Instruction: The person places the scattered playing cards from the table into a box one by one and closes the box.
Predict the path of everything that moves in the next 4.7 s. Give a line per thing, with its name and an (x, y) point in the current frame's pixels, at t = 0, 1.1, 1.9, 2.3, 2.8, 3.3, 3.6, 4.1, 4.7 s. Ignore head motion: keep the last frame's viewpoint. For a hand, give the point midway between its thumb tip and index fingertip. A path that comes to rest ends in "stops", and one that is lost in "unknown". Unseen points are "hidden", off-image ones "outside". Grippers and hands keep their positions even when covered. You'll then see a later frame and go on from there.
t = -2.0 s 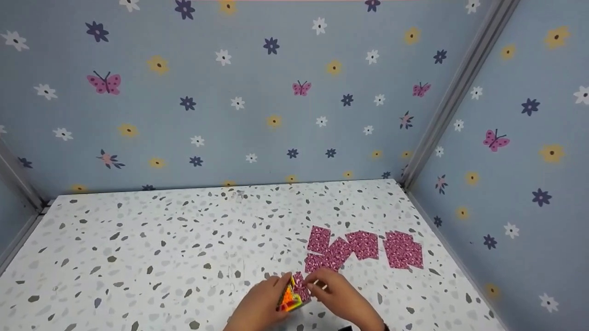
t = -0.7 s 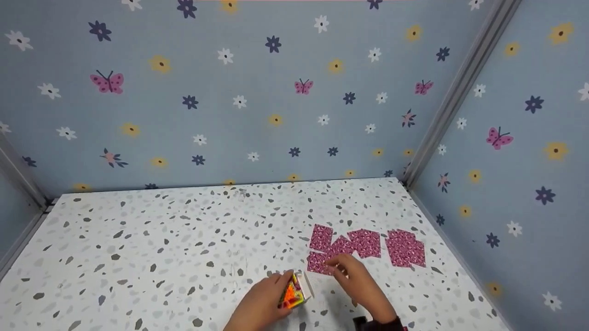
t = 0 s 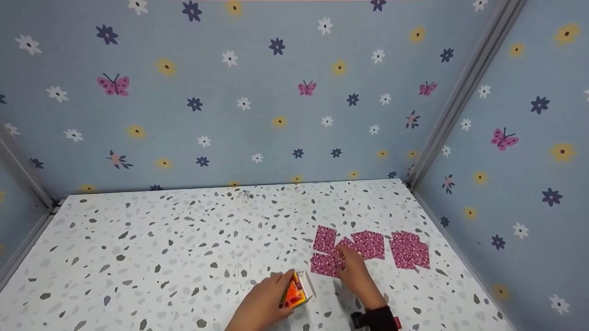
pink patterned playing card: (326, 265) (326, 270) (324, 279) (325, 273) (324, 262) (321, 274) (318, 278) (317, 281) (314, 278)
right hand: (329, 253) (327, 266) (328, 279) (328, 270) (327, 252) (323, 260) (320, 264) (317, 267) (314, 263)

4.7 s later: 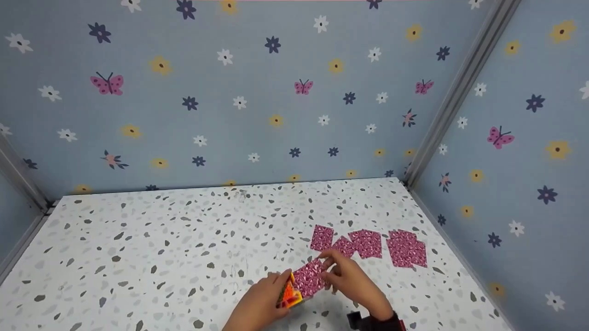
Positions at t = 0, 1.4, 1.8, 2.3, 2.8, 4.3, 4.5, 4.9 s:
pink patterned playing card: (310, 278) (299, 283) (297, 284) hidden hidden hidden hidden hidden
pink patterned playing card: (322, 238) (322, 238) (322, 238) (322, 238) (322, 238) (313, 244) (308, 250) (307, 249)
right hand: (311, 262) (295, 279) (293, 280) (314, 264) (321, 243) (309, 240) stops

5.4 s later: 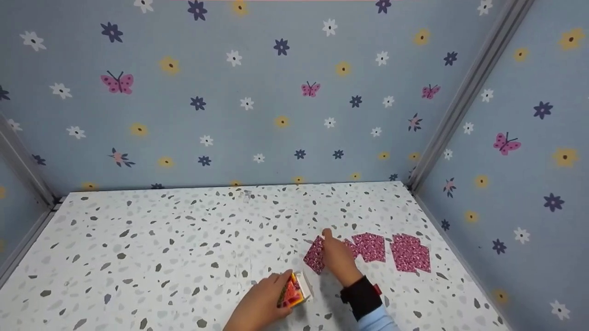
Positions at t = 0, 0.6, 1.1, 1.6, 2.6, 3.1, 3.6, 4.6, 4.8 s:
pink patterned playing card: (316, 255) (328, 260) (316, 272) (313, 275) (309, 278) (305, 277) (301, 280) hidden hidden
right hand: (319, 236) (325, 243) (316, 253) (310, 257) (306, 264) (302, 263) (297, 268) (324, 260) (322, 262)

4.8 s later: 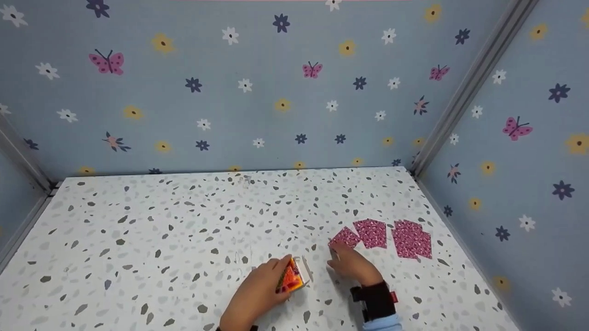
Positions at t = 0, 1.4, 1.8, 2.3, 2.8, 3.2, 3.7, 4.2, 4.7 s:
pink patterned playing card: (344, 240) (338, 255) (337, 257) (339, 249) (325, 254) (318, 264) (314, 270) stops
right hand: (322, 249) (336, 250) (337, 258) (334, 245) (316, 242) (309, 252) (302, 255) (296, 252) (305, 249)

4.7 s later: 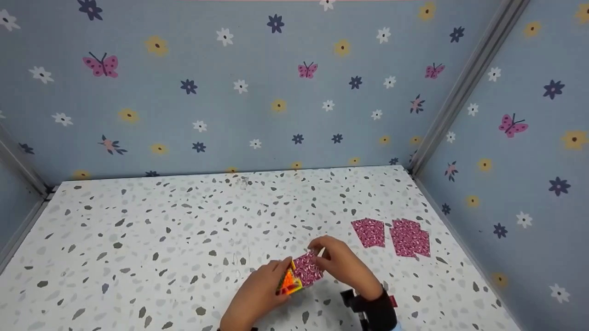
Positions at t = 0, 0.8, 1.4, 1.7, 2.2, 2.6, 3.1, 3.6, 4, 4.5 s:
right hand: (303, 250) (295, 259) (297, 255) (293, 260) (313, 247) (349, 238) (367, 222) (368, 224) (367, 227) (375, 230)

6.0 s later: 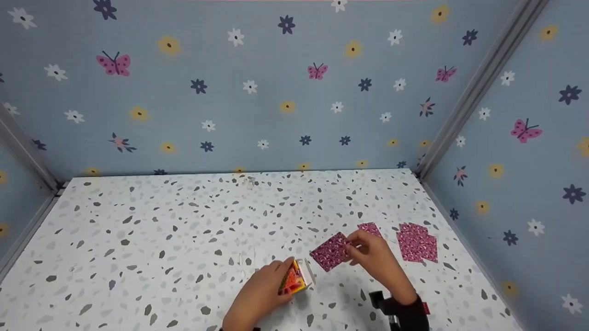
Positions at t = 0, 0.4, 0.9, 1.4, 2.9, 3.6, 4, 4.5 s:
pink patterned playing card: (331, 252) (322, 258) (320, 264) (316, 265) (304, 274) hidden hidden hidden
right hand: (338, 243) (328, 240) (322, 245) (321, 246) (301, 269) (307, 262) (329, 250) (359, 239)

